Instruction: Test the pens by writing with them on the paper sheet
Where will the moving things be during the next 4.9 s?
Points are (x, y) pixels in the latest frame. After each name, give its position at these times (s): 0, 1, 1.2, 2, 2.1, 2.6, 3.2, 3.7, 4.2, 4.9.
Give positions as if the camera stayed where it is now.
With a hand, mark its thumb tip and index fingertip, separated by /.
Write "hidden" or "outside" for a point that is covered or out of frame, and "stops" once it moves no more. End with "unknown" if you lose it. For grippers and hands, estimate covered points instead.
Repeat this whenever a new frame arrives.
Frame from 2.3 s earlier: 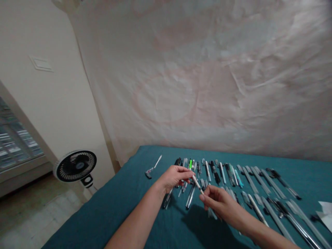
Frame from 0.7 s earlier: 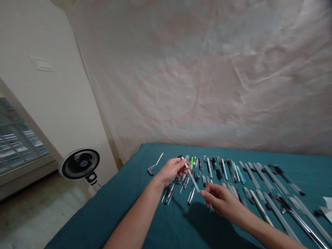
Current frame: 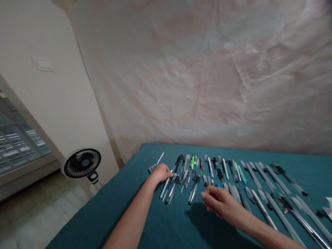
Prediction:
frosted translucent pen barrel: (315, 219) (315, 219) (315, 219) (315, 219) (315, 219) (315, 219) (315, 219) (319, 218) (304, 198) (241, 190)
right hand: (201, 194)/(206, 204) (212, 214)/(215, 219) (228, 215)/(236, 225) outside outside/(331, 185) (324, 204)/(320, 205) (324, 207)/(323, 208) (324, 208)/(320, 202) (317, 210)/(310, 199) (318, 205)/(317, 208)

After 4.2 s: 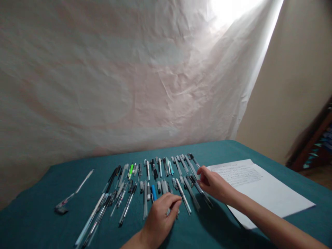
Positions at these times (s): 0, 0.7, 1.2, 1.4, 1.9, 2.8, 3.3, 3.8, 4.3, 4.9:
frosted translucent pen barrel: (198, 177) (165, 190) (164, 189) (164, 189) (164, 188) (158, 186) (159, 182) (156, 174) (160, 179) (164, 183)
thin pen refill: hidden hidden hidden hidden hidden (187, 195) (181, 185) hidden hidden hidden
small black pen end plug: (206, 178) (206, 178) (206, 178) (206, 178) (206, 178) (206, 178) (206, 178) (206, 178) (201, 175) (181, 178)
left hand: (180, 204)/(184, 202) (164, 187)/(168, 188) (166, 188)/(166, 185) (167, 188)/(166, 185) (169, 189)/(167, 186) (162, 186)/(162, 186) (164, 182)/(164, 182) (157, 174)/(157, 173) (163, 180)/(163, 176) (168, 183)/(167, 180)
right hand: (201, 184)/(198, 178) (201, 180)/(202, 182) (204, 187)/(203, 189) (205, 189)/(206, 192) (206, 187)/(207, 191) (203, 201)/(198, 202) (190, 186)/(188, 190) (196, 166)/(195, 168) (201, 175)/(199, 178) (184, 180)/(182, 180)

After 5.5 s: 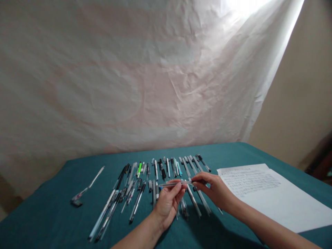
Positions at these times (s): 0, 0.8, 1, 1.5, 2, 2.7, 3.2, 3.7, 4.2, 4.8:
frosted translucent pen barrel: (175, 183) (176, 184) (175, 183) (175, 183) (177, 183) (177, 183) (177, 183) (177, 183) (185, 189) (221, 164)
small black pen end plug: (191, 181) (193, 183) (192, 182) (192, 181) hidden hidden hidden hidden hidden (235, 161)
left hand: (180, 185)/(179, 181) (180, 185)/(179, 181) (179, 184)/(179, 181) (180, 184)/(179, 181) (183, 185)/(182, 181) (182, 184)/(181, 181) (182, 185)/(181, 181) (183, 185)/(183, 181) (187, 185)/(189, 191) (204, 207)/(208, 222)
right hand: (195, 184)/(193, 183) (196, 182)/(199, 190) (196, 184)/(196, 186) (196, 183)/(196, 185) (197, 179)/(198, 194) (197, 182)/(196, 187) (195, 183)/(196, 189) (196, 184)/(200, 192) (197, 184)/(190, 180) (214, 167)/(210, 168)

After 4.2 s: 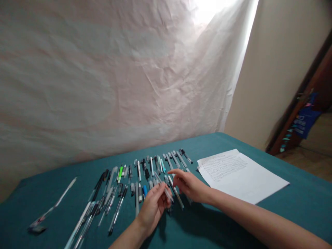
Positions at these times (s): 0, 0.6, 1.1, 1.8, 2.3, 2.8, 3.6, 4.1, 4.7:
frosted translucent pen barrel: (164, 188) (197, 157) (236, 168) (235, 171) (236, 171) (236, 171) (235, 171) (236, 171) (231, 177)
small black pen end plug: hidden (208, 152) (249, 161) (247, 165) (248, 165) (247, 164) (246, 164) (247, 165) (245, 182)
left hand: (165, 184)/(169, 189) (182, 202)/(187, 216) (227, 216)/(221, 200) (240, 217)/(225, 193) (241, 219)/(225, 194) (241, 220)/(224, 194) unknown
right hand: (176, 180)/(169, 177) (191, 161)/(188, 162) (225, 171)/(225, 173) (226, 174)/(228, 179) (226, 175)/(228, 179) (226, 175)/(228, 179) (226, 175)/(229, 179) (227, 175)/(229, 179) (218, 174)/(214, 173)

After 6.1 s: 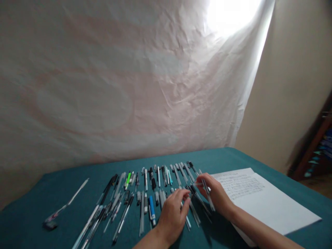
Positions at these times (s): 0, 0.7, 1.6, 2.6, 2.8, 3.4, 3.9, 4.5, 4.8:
frosted translucent pen barrel: (207, 190) hidden (209, 190) (212, 193) (195, 182) (184, 177) (196, 163) (195, 163) (194, 160)
small black pen end plug: hidden (236, 194) (228, 183) (229, 182) hidden hidden hidden hidden hidden
translucent pen cap: (186, 193) (187, 190) (193, 196) (193, 194) (183, 183) (177, 168) (193, 156) stops
left hand: (189, 200)/(193, 195) (184, 191)/(187, 189) (191, 197)/(192, 195) (190, 195)/(191, 193) (179, 185)/(180, 183) (169, 181)/(167, 174) (170, 184)/(171, 181) (171, 185)/(174, 183) (171, 186)/(174, 183)
right hand: (201, 187)/(198, 184) (207, 179)/(195, 181) (205, 179)/(200, 191) (203, 180)/(199, 190) (209, 172)/(207, 176) (200, 181)/(200, 184) (203, 166)/(205, 167) (201, 166)/(203, 167) (201, 165)/(202, 167)

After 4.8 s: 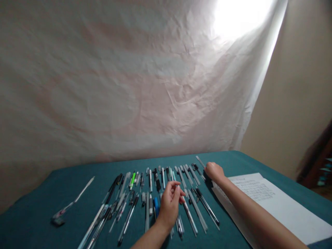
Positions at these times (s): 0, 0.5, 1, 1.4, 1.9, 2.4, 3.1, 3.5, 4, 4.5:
clear pen with black grip: (200, 172) (200, 172) (202, 172) (191, 165) (186, 173) (193, 176) (196, 177) (191, 174) stops
left hand: (179, 187)/(181, 185) (179, 187)/(181, 185) (180, 188)/(182, 186) (182, 188)/(183, 186) (187, 192)/(183, 185) (187, 194)/(189, 187) (189, 194)/(191, 188) (188, 191)/(188, 186) stops
right hand: (206, 168)/(208, 170) (203, 174)/(203, 171) (207, 178)/(205, 177) (196, 173)/(194, 174) (184, 186)/(185, 187) (205, 153)/(203, 156) (203, 159)/(202, 162) (203, 154)/(197, 163) (201, 173)/(192, 170) (202, 174)/(199, 176)

